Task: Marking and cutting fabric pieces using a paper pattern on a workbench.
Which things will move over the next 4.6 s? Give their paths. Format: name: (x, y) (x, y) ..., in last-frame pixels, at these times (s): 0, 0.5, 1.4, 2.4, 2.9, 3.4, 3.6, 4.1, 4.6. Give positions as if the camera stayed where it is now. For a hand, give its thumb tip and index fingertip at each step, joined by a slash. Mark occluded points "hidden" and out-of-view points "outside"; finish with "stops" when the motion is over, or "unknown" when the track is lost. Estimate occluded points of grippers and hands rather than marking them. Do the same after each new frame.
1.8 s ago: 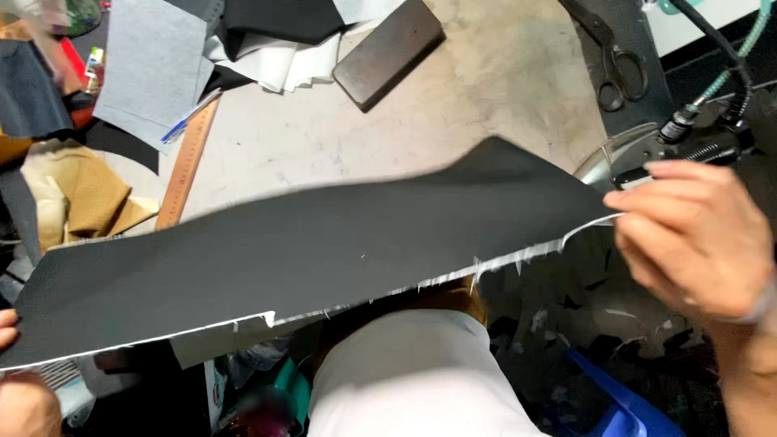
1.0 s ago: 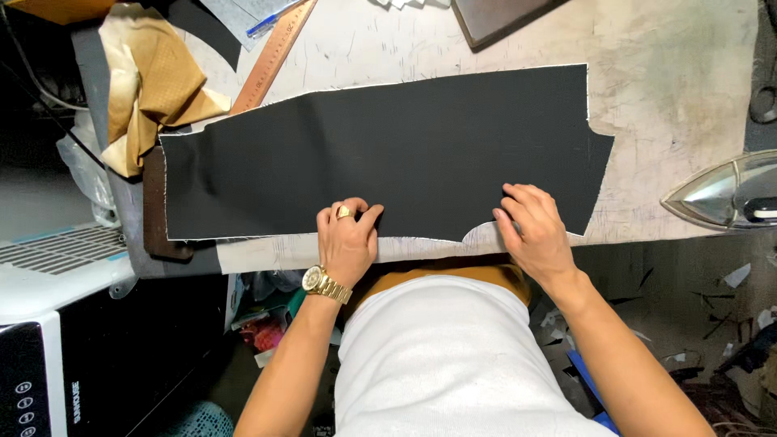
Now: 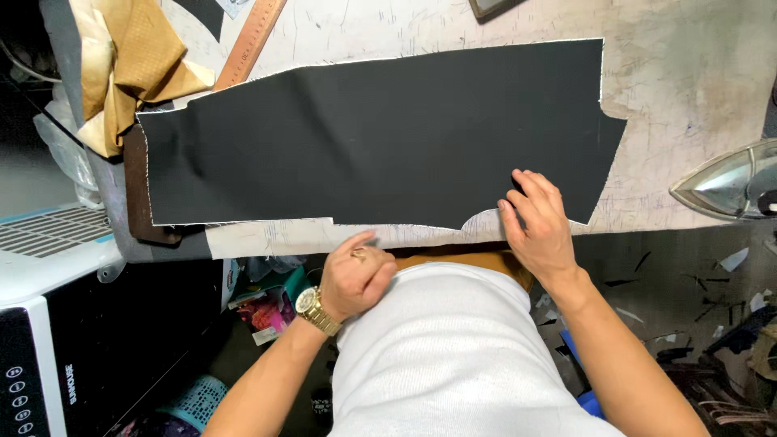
steam iron: (737, 185) (737, 185) (754, 194) outside stops
large tailor's scissors: outside outside outside outside outside (728, 120) (725, 122) stops
left hand: (394, 259)/(396, 248) (410, 268)/(416, 252) (482, 127)/(488, 102) (591, 138)/(572, 110) (563, 180)/(564, 163) (567, 176)/(565, 165) stops
right hand: (501, 200)/(508, 194) (517, 222)/(521, 217) (746, 222)/outside outside outside outside/(769, 157) outside/(767, 162) outside/(772, 166) outside/(769, 164)

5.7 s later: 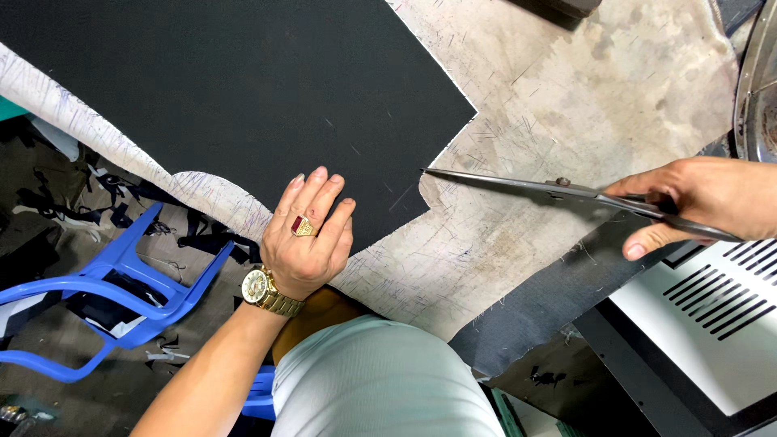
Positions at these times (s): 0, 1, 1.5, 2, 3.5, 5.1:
black fabric panel with white backing: (152, 42) (152, 42) (152, 42) (152, 42) (228, 47) (243, 62)
large tailor's scissors: (571, 192) (592, 273) (583, 238) (596, 263) stops
blue and clear ballpoint pen: hidden hidden hidden outside outside (207, 216)
left hand: (345, 211)/(353, 202) (436, 196)/(443, 201) (433, 349)/(433, 341) outside outside outside
right hand: (624, 255)/(596, 207) (575, 327)/(597, 291) (535, 285)/(565, 268) (468, 143)/(489, 131) (357, 221)/(370, 207) (217, 219)/(252, 200)

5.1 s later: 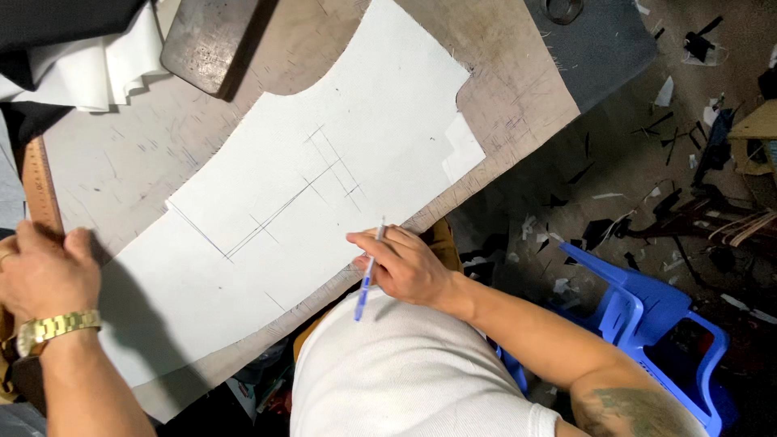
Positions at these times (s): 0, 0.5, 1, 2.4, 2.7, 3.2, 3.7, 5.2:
blue and clear ballpoint pen: (369, 272) (496, 197) (439, 161) (385, 301) (374, 263) (347, 312) (362, 289) (366, 257)
wooden ruler: (46, 218) (90, 277) (127, 328) (156, 297) (150, 303) (148, 310) (147, 308) (158, 304)
right hand: (356, 261)/(348, 236) (487, 180)/(486, 174) (437, 156)/(441, 143) (376, 291)/(375, 297) (370, 259)/(382, 262) (343, 305)/(342, 308) (373, 272)/(375, 276) (373, 246)/(372, 242)

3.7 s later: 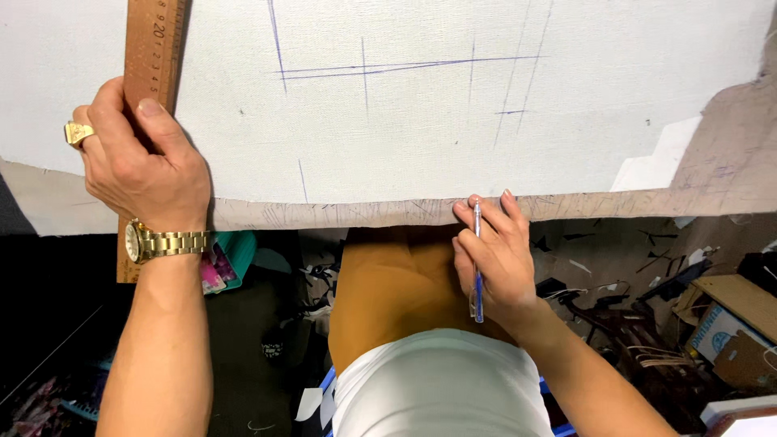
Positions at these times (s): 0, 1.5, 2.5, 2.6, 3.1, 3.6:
blue and clear ballpoint pen: (478, 261) (514, 231) (645, 183) (681, 155) (744, 133) (744, 129)
wooden ruler: (151, 79) (157, 84) (148, 90) (150, 86) (166, 67) (166, 67)
left hand: (142, 105)/(124, 86) (152, 111)/(142, 118) (138, 109)/(121, 86) (142, 110)/(122, 84) (235, 116)/(228, 90) (532, 211)/(563, 186)
right hand: (466, 237)/(465, 244) (499, 210)/(501, 205) (630, 151)/(662, 125) (671, 118)/(720, 100) (721, 107)/(774, 89) (703, 108)/(766, 85)

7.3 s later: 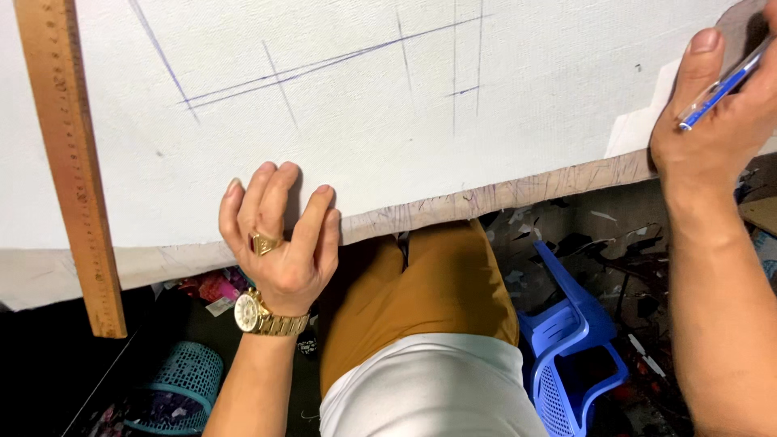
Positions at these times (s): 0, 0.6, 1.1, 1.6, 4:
blue and clear ballpoint pen: hidden (745, 83) outside outside outside
left hand: (327, 205)/(327, 192) (414, 177)/(421, 150) (469, 148)/(491, 113) (581, 90)/(604, 44) (208, 178)/(187, 161)

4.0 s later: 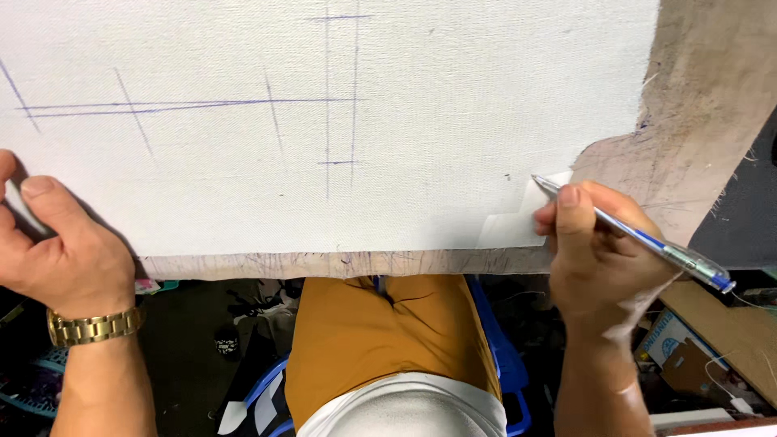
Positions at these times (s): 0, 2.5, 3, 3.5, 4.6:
blue and clear ballpoint pen: (631, 233) (580, 227) (566, 224) stops
right hand: (576, 185)/(549, 206) (550, 193)/(574, 186) (539, 192)/(557, 181) (539, 190)/(565, 166) (555, 188)/(579, 151)

